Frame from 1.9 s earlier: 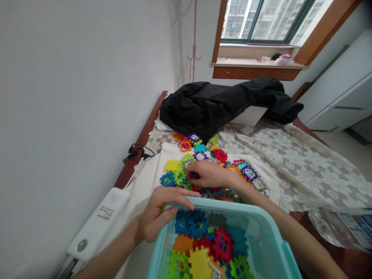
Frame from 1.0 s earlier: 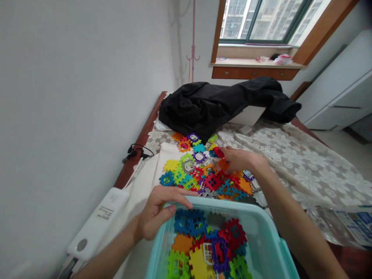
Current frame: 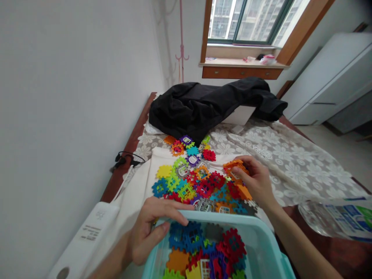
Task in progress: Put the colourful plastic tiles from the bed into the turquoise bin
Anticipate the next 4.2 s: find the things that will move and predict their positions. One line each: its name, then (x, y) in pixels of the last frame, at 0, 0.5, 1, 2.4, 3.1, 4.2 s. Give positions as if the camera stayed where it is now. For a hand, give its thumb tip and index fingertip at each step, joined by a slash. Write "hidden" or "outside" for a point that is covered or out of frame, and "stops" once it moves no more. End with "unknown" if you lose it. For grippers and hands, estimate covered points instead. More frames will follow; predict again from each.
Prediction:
turquoise plastic bin: (213, 250) (214, 246) (217, 248) (220, 252) (220, 254) (221, 258)
handful of red tiles: (205, 188) (205, 188) (215, 198) hidden hidden hidden
handful of blue and green tiles: hidden hidden hidden (222, 188) (232, 184) (222, 238)
left hand: (171, 226)/(187, 226) (173, 233)/(187, 236) (173, 231)/(188, 235) (173, 229)/(189, 231) stops
right hand: (232, 172)/(233, 167) (218, 200)/(213, 173) (211, 201)/(209, 198) (221, 196)/(217, 184) (231, 184)/(227, 179) (220, 208)/(216, 183)

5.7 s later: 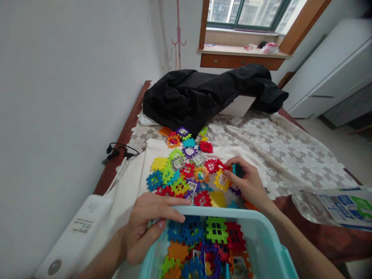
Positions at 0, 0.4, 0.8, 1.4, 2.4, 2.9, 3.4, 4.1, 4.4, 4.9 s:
handful of red, orange and teal tiles: (226, 175) (255, 181) (204, 239) stops
handful of grey and red tiles: hidden hidden (248, 175) (241, 185) (243, 190) (243, 197) (241, 202) (226, 192) (225, 181) (219, 183)
right hand: (224, 171)/(226, 168) (254, 174)/(255, 173) unknown

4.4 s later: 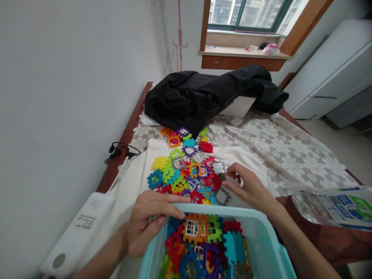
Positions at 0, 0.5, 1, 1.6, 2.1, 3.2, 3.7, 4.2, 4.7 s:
handful of grey and red tiles: (224, 180) (218, 182) (217, 185) (224, 184) (220, 196) (243, 180) (202, 244) stops
handful of red and purple tiles: hidden hidden hidden hidden hidden hidden (205, 167) (205, 167) (204, 176)
right hand: (223, 184)/(226, 177) (211, 187)/(210, 170) (213, 190)/(211, 172) (224, 183)/(221, 171) (220, 206)/(211, 185) (240, 177)/(238, 164) (263, 208)/(230, 192) (201, 190)/(202, 161) (200, 198)/(202, 166)

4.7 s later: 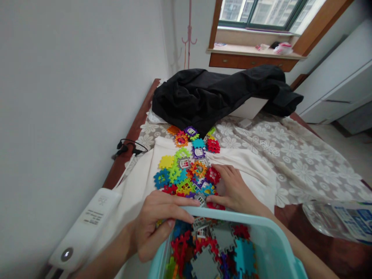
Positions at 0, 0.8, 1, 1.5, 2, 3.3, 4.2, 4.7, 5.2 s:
handful of red and purple tiles: (212, 178) (209, 190) (212, 194) (217, 192) (216, 196) (241, 250) stops
handful of blue, green and orange tiles: hidden hidden hidden hidden hidden (204, 181) (207, 184) (209, 185) (210, 186)
right hand: (207, 200)/(209, 168) (206, 210)/(203, 186) (205, 207)/(201, 191) (209, 193)/(207, 188) (208, 206)/(206, 198) (212, 189)/(210, 169) (204, 195)/(198, 174) (205, 191)/(203, 174) (208, 191)/(206, 181)

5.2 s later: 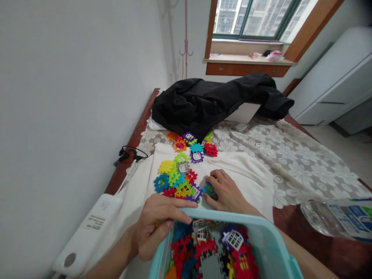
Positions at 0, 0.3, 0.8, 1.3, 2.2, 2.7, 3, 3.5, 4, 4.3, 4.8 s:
turquoise plastic bin: (223, 249) (224, 250) (222, 251) (223, 252) (211, 260) (210, 252) (209, 242) (209, 234) stops
handful of blue, green and orange tiles: (210, 190) (215, 190) (218, 195) (219, 200) (236, 229) (211, 236) stops
handful of orange, red and purple tiles: (180, 144) (180, 144) (180, 144) (180, 144) (180, 144) (180, 144) (180, 143) (194, 162) (191, 241) stops
handful of orange, yellow and green tiles: hidden hidden hidden hidden (170, 138) (170, 138) (170, 138) (170, 138) (170, 138) (172, 140) (178, 142)
left hand: (173, 226)/(192, 225) (173, 226)/(191, 226) (174, 225)/(191, 225) (174, 227)/(192, 227) (182, 228)/(197, 204) (180, 229)/(195, 210) (177, 227)/(194, 208) (173, 209)/(190, 204) (177, 209)/(195, 206) (176, 208)/(194, 206) (177, 215)/(193, 207)
right hand: (207, 194)/(205, 184) (214, 192)/(211, 188) (213, 205)/(212, 193) (213, 211)/(210, 195) (226, 256)/(216, 238) (175, 153)/(176, 138) (178, 148)/(179, 141) (191, 179)/(180, 160) (175, 146)/(165, 140) (177, 148)/(173, 141) (180, 145)/(178, 139)

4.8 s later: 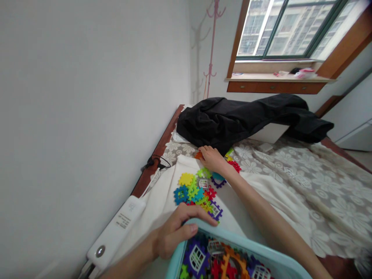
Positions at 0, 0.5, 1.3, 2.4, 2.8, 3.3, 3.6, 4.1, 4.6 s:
turquoise plastic bin: (232, 258) (224, 265) (225, 268) (230, 273) outside outside outside outside outside
handful of orange, yellow and green tiles: (199, 155) (199, 155) (189, 185) outside outside stops
blue window tile: (181, 195) (181, 195) (181, 195) (181, 195) (167, 204) (168, 222) hidden hidden hidden
handful of red and blue tiles: hidden (188, 207) (188, 207) (188, 207) hidden hidden hidden (199, 205) (198, 196)
left hand: (199, 229)/(214, 225) (205, 271)/(212, 248) (199, 265)/(218, 245) (204, 258)/(216, 248) (204, 267)/(220, 257) (204, 271)/(221, 263) (204, 274)/(221, 268) (201, 264)/(212, 258) (199, 261)/(213, 258)
right hand: (201, 158)/(199, 152) (199, 156)/(197, 154) (189, 194)/(183, 185) outside/(207, 278) (166, 213)/(159, 201) (173, 237)/(165, 227) (176, 230)/(174, 223) (196, 216)/(183, 202) (203, 209)/(194, 191)

